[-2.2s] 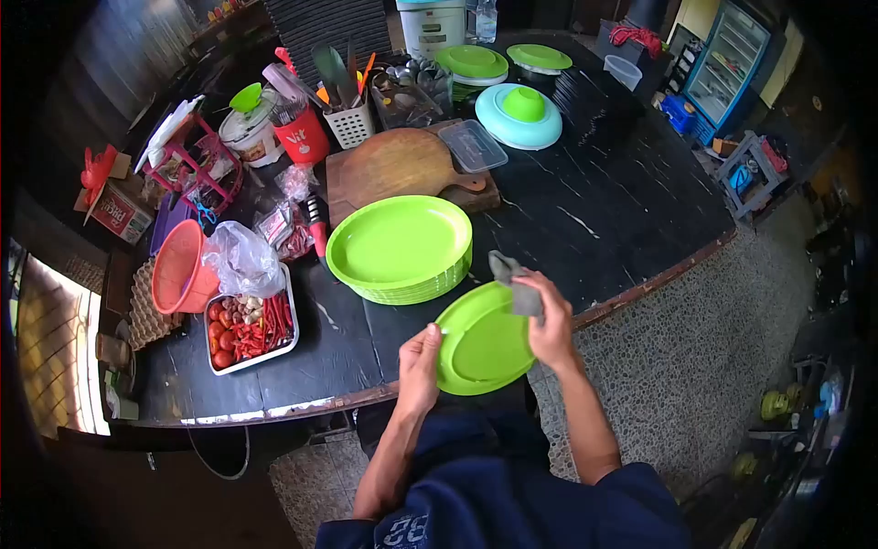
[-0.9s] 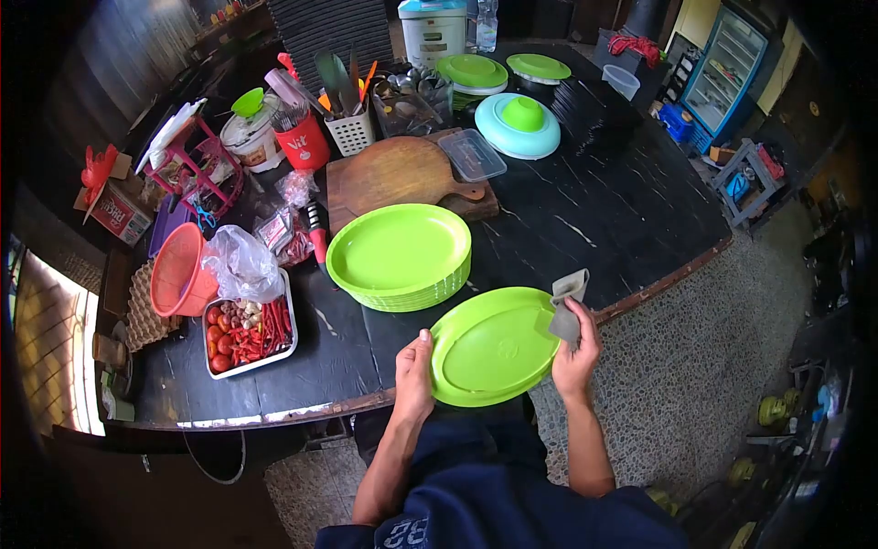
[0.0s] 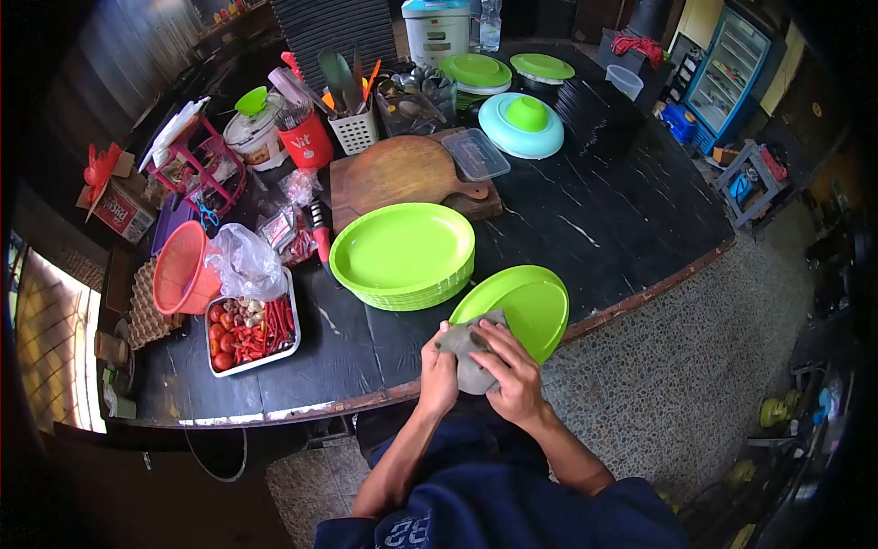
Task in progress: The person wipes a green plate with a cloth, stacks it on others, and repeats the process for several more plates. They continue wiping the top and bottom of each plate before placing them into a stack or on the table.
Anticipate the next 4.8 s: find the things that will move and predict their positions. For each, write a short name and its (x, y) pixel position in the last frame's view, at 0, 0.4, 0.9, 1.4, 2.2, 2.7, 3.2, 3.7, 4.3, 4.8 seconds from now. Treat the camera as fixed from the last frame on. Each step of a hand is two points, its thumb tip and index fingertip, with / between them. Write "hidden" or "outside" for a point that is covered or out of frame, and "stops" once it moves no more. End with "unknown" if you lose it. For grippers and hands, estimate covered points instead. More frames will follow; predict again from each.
gray cloth: (471, 351) (513, 314) (556, 315) (598, 332) (618, 268) (496, 269) (502, 320) (509, 367) (517, 367) (521, 349)
green oval plate: (512, 318) (504, 328) (490, 324) (523, 334) (552, 242) stops
stack of green oval plates: (402, 257) (402, 257) (402, 257) (402, 257) (402, 257) (401, 257) (408, 296) (417, 354) stops
left hand: (442, 327)/(468, 328) (449, 325)/(476, 329) (420, 312)/(450, 313) (461, 301)/(476, 302) (529, 253)/(511, 233) (355, 265)/(342, 251) (351, 320)/(344, 294) (349, 375)/(353, 346) (334, 375)/(345, 355) (397, 404)/(334, 324)
right hand: (489, 371)/(472, 351) (529, 333)/(514, 305) (559, 330)/(555, 307) (587, 328)/(584, 324) (611, 278)/(622, 264) (475, 231)/(475, 218) (475, 283)/(468, 271) (486, 337)/(479, 324) (486, 333)/(481, 329) (485, 313)/(486, 344)

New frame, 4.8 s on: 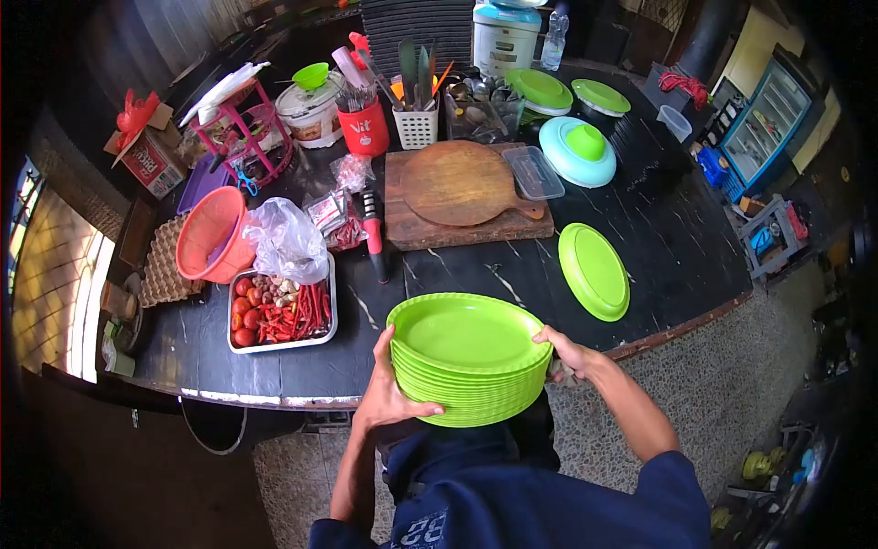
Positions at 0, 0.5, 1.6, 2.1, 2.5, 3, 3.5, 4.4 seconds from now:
gray cloth: (561, 371) (557, 337) (538, 307) (549, 302) (543, 285) (548, 293) (524, 284) (565, 337)
stack of green oval plates: (469, 358) (464, 342) (471, 291) (474, 275) (470, 261) (470, 272) (486, 306) (486, 306)
green oval plate: hidden hidden hidden (461, 281) (456, 271) (455, 265) (454, 272) (458, 338)
left hand: (444, 410)/(390, 322) (427, 350)/(392, 310) (396, 296)/(391, 289) (409, 265)/(421, 283) (403, 246)/(421, 290) (404, 268)/(387, 275) (402, 275)/(379, 273) (374, 352)/(397, 333)
right hand: (535, 332)/(527, 361) (528, 290)/(522, 332) (515, 349)/(521, 264) (514, 271)/(511, 257) (502, 247)/(514, 280) (527, 251)/(536, 244) (507, 272)/(524, 251) (576, 331)/(570, 319)

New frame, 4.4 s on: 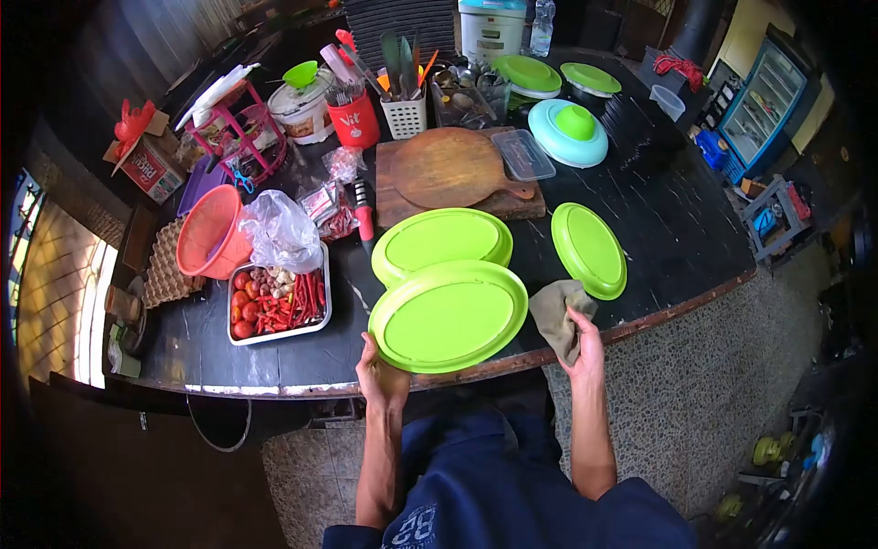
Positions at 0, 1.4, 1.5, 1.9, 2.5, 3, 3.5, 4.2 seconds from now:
gray cloth: (560, 316) (496, 305) (471, 309) (446, 352) (461, 306) (509, 306) (424, 357) (492, 298)
green oval plate: (447, 317) (491, 339) (489, 336) (467, 302) (484, 305) (454, 306) (468, 306) (438, 340)
left hand: (364, 334)/(387, 315) (420, 330)/(449, 314) (416, 331)/(445, 315) (375, 322)/(412, 304) (402, 324)/(438, 303) (371, 327)/(404, 306) (373, 335)/(413, 322) (347, 344)/(371, 330)
right hand: (570, 309)/(564, 297) (510, 334)/(491, 300) (485, 339)/(465, 308) (459, 379)/(435, 364) (473, 336)/(448, 307) (527, 326)/(509, 300) (433, 383)/(408, 373) (517, 316)/(491, 291)

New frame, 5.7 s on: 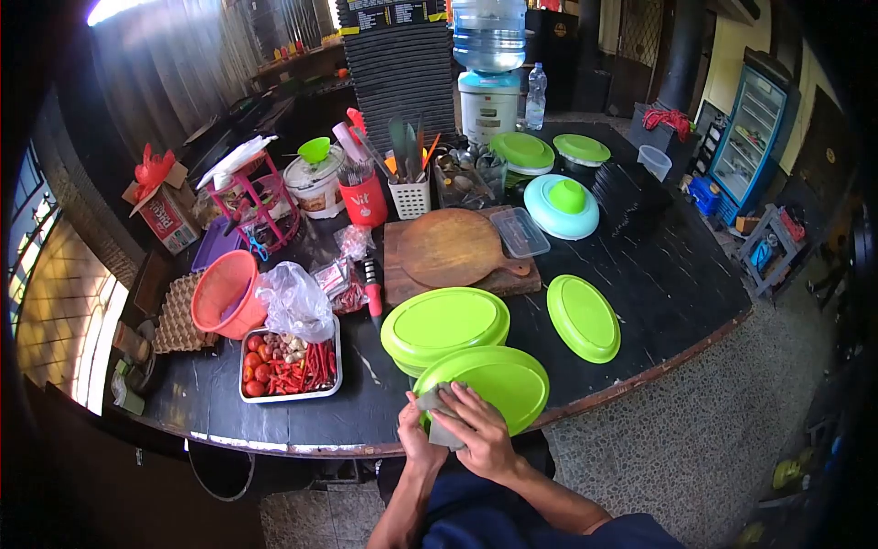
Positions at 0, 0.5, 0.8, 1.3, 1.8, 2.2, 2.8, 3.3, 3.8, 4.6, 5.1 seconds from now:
gray cloth: (442, 413) (512, 373) (467, 409) (461, 385) (510, 371) (457, 364) (531, 346) (442, 410) (510, 413) (555, 402) (616, 408)
green oval plate: (481, 393) (448, 390) (457, 368) (474, 380) (458, 371) (476, 368) (461, 382) (485, 388) (469, 348) (523, 365) (564, 384)
left hand: (407, 395)/(433, 383) (362, 394)/(394, 376) (376, 384)/(405, 362) (407, 394)/(437, 385) (378, 392)/(406, 374) (406, 393)/(430, 380) (378, 393)/(405, 381) (410, 398)/(436, 396) (373, 385)/(400, 363) (457, 368)/(482, 359) (528, 328)/(546, 340)
right hand: (461, 429)/(437, 407) (521, 384)/(508, 365) (473, 423)/(461, 402) (473, 401)/(457, 374) (523, 380)/(512, 362) (472, 379)/(457, 352) (539, 368)/(531, 343) (444, 421)/(435, 405) (496, 413)/(506, 404) (554, 414)/(556, 406) (604, 397)/(607, 394)

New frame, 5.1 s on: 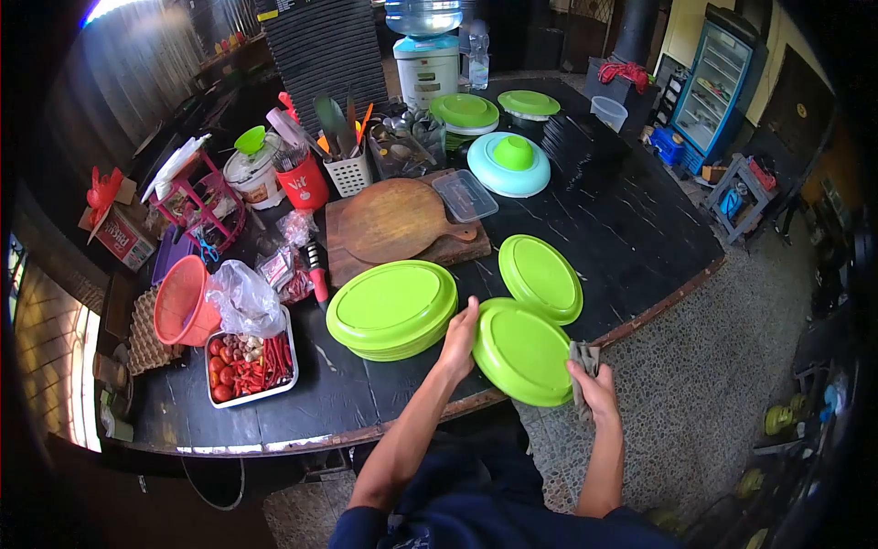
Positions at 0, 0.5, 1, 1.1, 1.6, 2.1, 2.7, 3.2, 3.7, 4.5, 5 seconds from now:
gray cloth: (583, 373) (584, 310) (589, 305) (578, 301) (545, 315) (535, 349) (499, 330) (459, 291) (467, 300) (375, 333) (366, 381)
green oval plate: (524, 351) (542, 280) stops
green oval plate: (392, 302) (392, 302) (392, 302) (392, 302) (392, 302) (392, 303) (392, 303) (388, 303) (388, 306) (391, 362) (378, 343)
left hand: (474, 297)/(497, 308) (528, 276)/(506, 266) (516, 290)/(502, 266) (513, 300)/(504, 271) (511, 335)/(507, 305) (351, 308)/(318, 312) (345, 307)/(323, 315) (340, 312)/(320, 316) (320, 316)/(334, 308) (314, 356)/(344, 348) (291, 357)/(319, 345)
right hand: (568, 363)/(572, 359) (575, 302)/(585, 301) (580, 294)/(588, 287) (569, 298)/(581, 289) (540, 318)/(553, 297) (556, 327)/(542, 323) (495, 314)/(505, 297) (446, 286)/(456, 275) (458, 292)/(468, 278) (380, 351)/(362, 325) (370, 398)/(345, 387)

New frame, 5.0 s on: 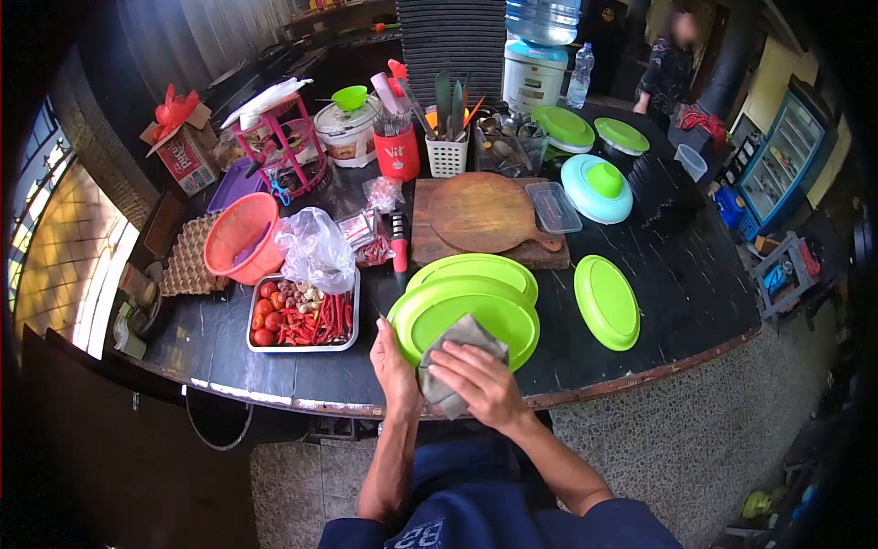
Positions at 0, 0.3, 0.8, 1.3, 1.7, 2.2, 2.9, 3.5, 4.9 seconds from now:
gray cloth: (457, 361) (510, 317) (450, 367) (516, 312) (455, 327) (499, 350) (497, 344) (468, 332) (498, 308)
green oval plate: (464, 327) (459, 330) (455, 319) (455, 327) (476, 342) (447, 322) (445, 308) (460, 314) (486, 340)
left hand: (379, 320)/(410, 315) (378, 327)/(408, 316) (370, 321)/(400, 317) (377, 326)/(404, 316) (395, 332)/(426, 330) (360, 324)/(386, 309) (361, 328)/(385, 309) (385, 327)/(415, 316) (431, 328)/(459, 328)
right hand: (454, 378)/(436, 362) (522, 333)/(515, 304) (455, 388)/(432, 368) (528, 325)/(523, 298) (458, 354)/(437, 326) (495, 367)/(482, 356) (482, 362)/(489, 336) (471, 345)/(461, 319) (505, 330)/(494, 300)

